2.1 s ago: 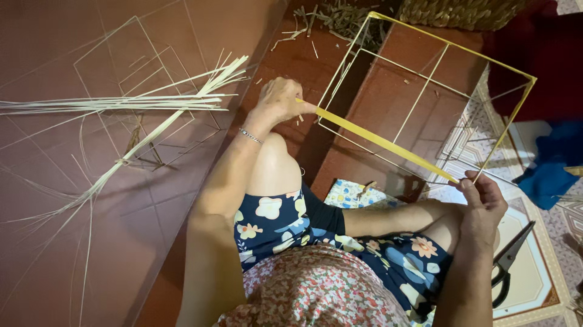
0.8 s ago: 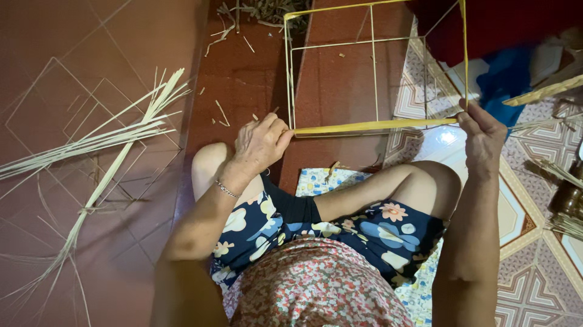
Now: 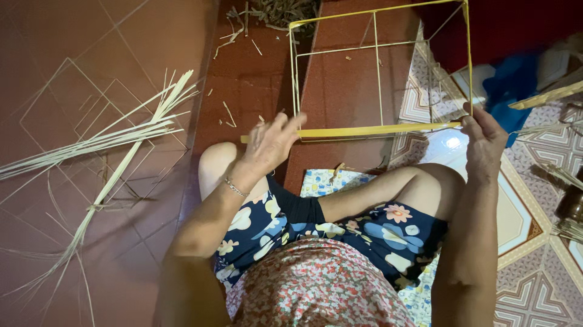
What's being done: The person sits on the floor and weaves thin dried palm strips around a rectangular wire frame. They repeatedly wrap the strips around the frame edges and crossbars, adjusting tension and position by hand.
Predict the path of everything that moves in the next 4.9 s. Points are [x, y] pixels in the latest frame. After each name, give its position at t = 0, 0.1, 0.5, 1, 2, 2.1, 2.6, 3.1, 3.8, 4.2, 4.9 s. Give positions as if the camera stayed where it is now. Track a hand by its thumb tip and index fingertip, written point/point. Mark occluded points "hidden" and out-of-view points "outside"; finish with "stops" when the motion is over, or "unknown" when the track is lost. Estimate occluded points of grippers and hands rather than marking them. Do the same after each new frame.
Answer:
rectangular wire basket frame: [379, 73] [379, 73] [371, 75] [375, 78] [373, 76] [373, 75] [372, 78] [370, 80] [360, 74] [349, 78] [348, 58]
roll of yellow tape: [255, 139] [258, 139] hidden hidden [290, 147] [290, 155] [287, 160] [290, 161] [279, 166] [282, 177] [349, 164]
left hand: [295, 136]/[301, 119] [294, 138]/[304, 133] [303, 144]/[303, 142] [303, 145]/[301, 143] [302, 144]/[300, 139] [303, 142]/[305, 137] [304, 143]/[302, 142] [308, 143]/[301, 139] [314, 163]/[316, 158] [321, 176]/[322, 169] [357, 180]/[358, 138]
right hand: [466, 118]/[469, 105] [467, 118]/[468, 106] [459, 125]/[472, 111] [395, 138]/[399, 132] [367, 136]/[375, 133] [367, 134]/[373, 131] [358, 139]/[366, 133] [318, 144]/[319, 142] [328, 152]/[331, 134] [328, 161]/[337, 158] [366, 141]/[361, 143]

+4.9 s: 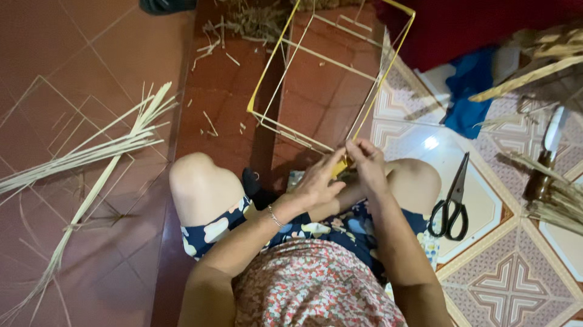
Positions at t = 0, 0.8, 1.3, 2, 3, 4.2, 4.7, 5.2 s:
rectangular wire basket frame: [328, 65] [332, 71] [340, 70] [345, 69] [350, 71] [353, 74] [346, 73] [347, 70]
roll of yellow tape: [335, 169] [325, 171] [332, 161] [255, 145] [252, 128] hidden hidden hidden
left hand: [344, 185]/[342, 143] [335, 199]/[331, 190] [336, 171]/[329, 165] [271, 150]/[263, 150] [279, 136]/[292, 132] [293, 143]/[292, 139] [293, 138]/[291, 137] [295, 135]/[293, 136]
right hand: [350, 145]/[346, 147] [355, 137]/[350, 142] [369, 156]/[368, 147] [383, 154]/[386, 145] [391, 154]/[401, 138] [390, 157]/[385, 148] [386, 151]/[387, 146] [385, 144]/[387, 143]

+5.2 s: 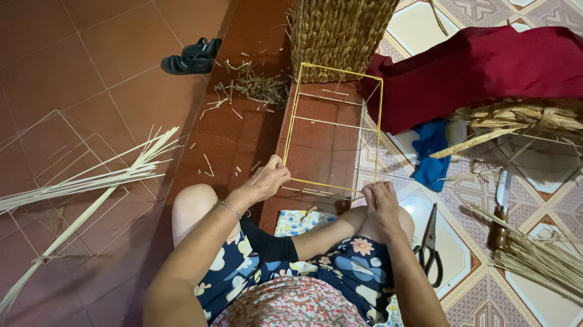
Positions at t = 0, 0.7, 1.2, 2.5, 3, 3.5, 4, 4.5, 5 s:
rectangular wire basket frame: [333, 129] [336, 130] [341, 125] [331, 115] [354, 119] stops
roll of yellow tape: hidden [277, 173] [268, 173] [292, 171] [346, 195] [312, 180] [282, 170] [267, 167] [269, 164]
left hand: [289, 179]/[287, 179] [288, 179]/[286, 165] [280, 171]/[277, 170] [285, 182]/[285, 176] [339, 190]/[346, 192] [328, 180]/[327, 182] [301, 175]/[287, 171] [308, 175]/[311, 163] [304, 178]/[306, 177]
right hand: [365, 190]/[366, 189] [365, 192]/[368, 193] [376, 186]/[383, 183] [318, 150]/[325, 160] [372, 182]/[371, 189] [370, 187]/[370, 195] [370, 186]/[372, 194] [372, 185]/[380, 187] [359, 188]/[367, 187]

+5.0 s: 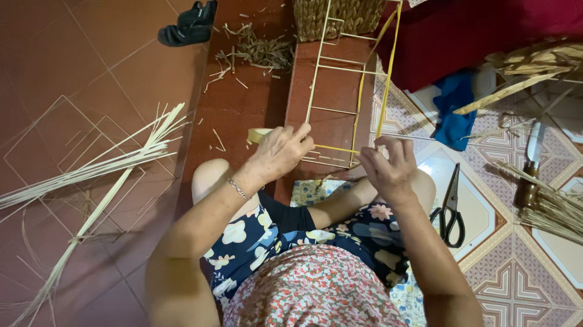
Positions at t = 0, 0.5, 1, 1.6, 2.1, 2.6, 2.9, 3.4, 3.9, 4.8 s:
rectangular wire basket frame: [346, 80] [330, 88] [306, 92] [299, 93] [298, 95] [301, 98] [300, 89] [304, 92] [324, 109] [336, 109]
roll of yellow tape: [262, 136] [272, 150] [295, 159] [300, 156] [314, 162] [316, 186] [338, 168] [348, 159] [356, 141] [250, 124]
left hand: [300, 148]/[302, 146] [316, 164]/[313, 166] [347, 168]/[335, 171] [350, 160]/[341, 164] [365, 161]/[362, 152] [330, 201]/[324, 190] [334, 192]/[333, 183] [357, 181]/[349, 173] [374, 144]/[361, 145] [245, 112]/[246, 115]
right hand: [359, 154]/[366, 152] [377, 150]/[375, 147] [384, 126]/[386, 119] [387, 113]/[396, 101] [368, 145]/[360, 145] [369, 139]/[361, 144] [369, 138]/[362, 142] [373, 145]/[371, 138] [404, 147]/[401, 146] [417, 146]/[414, 145]

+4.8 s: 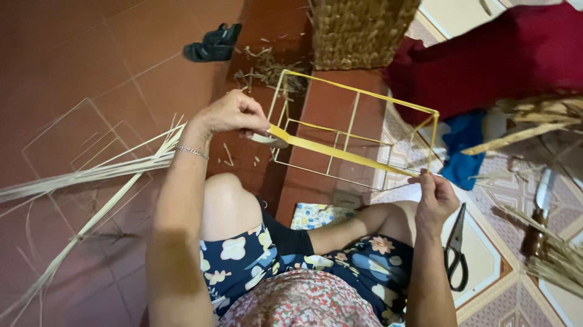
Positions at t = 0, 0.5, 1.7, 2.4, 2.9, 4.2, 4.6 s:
roll of yellow tape: [270, 137] [247, 132] [237, 141] [237, 146] [238, 150] [240, 153] [244, 154]
left hand: [266, 125]/[266, 129] [264, 130]/[248, 124] [275, 153]/[278, 153] [284, 155]/[282, 153] [286, 153]/[284, 152] [286, 154]/[287, 152] [288, 153]/[289, 153]
right hand: [426, 175]/[424, 174] [428, 171]/[425, 171] [379, 162]/[380, 152] [423, 162]/[427, 156] [427, 154]/[425, 147] [353, 152]/[358, 149] [319, 153]/[321, 151]

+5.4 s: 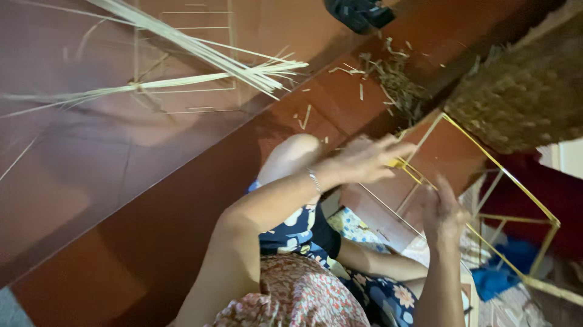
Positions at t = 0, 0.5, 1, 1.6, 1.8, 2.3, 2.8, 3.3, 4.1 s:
rectangular wire basket frame: [451, 195] [458, 185] [465, 187] [477, 159] [499, 184] [482, 199] [484, 201] [484, 199] [516, 211]
roll of yellow tape: [387, 163] [373, 161] [365, 165] [468, 183] [518, 220] [523, 246] [473, 185] [424, 151] hidden
left hand: [389, 177]/[409, 150] [385, 148]/[378, 148] [380, 157]/[371, 148] [439, 183]/[447, 171] [499, 205]/[505, 203] [530, 230]/[521, 237] [487, 174]/[469, 179] [446, 170]/[429, 144] [456, 184]/[448, 175]
right hand: [428, 191]/[436, 184] [420, 179]/[424, 179] [394, 156]/[399, 157] [543, 200]/[529, 197] [575, 247]/[561, 242] [525, 263]/[519, 259] [530, 265]/[525, 261] [535, 266]/[528, 263] [534, 262]/[544, 262]

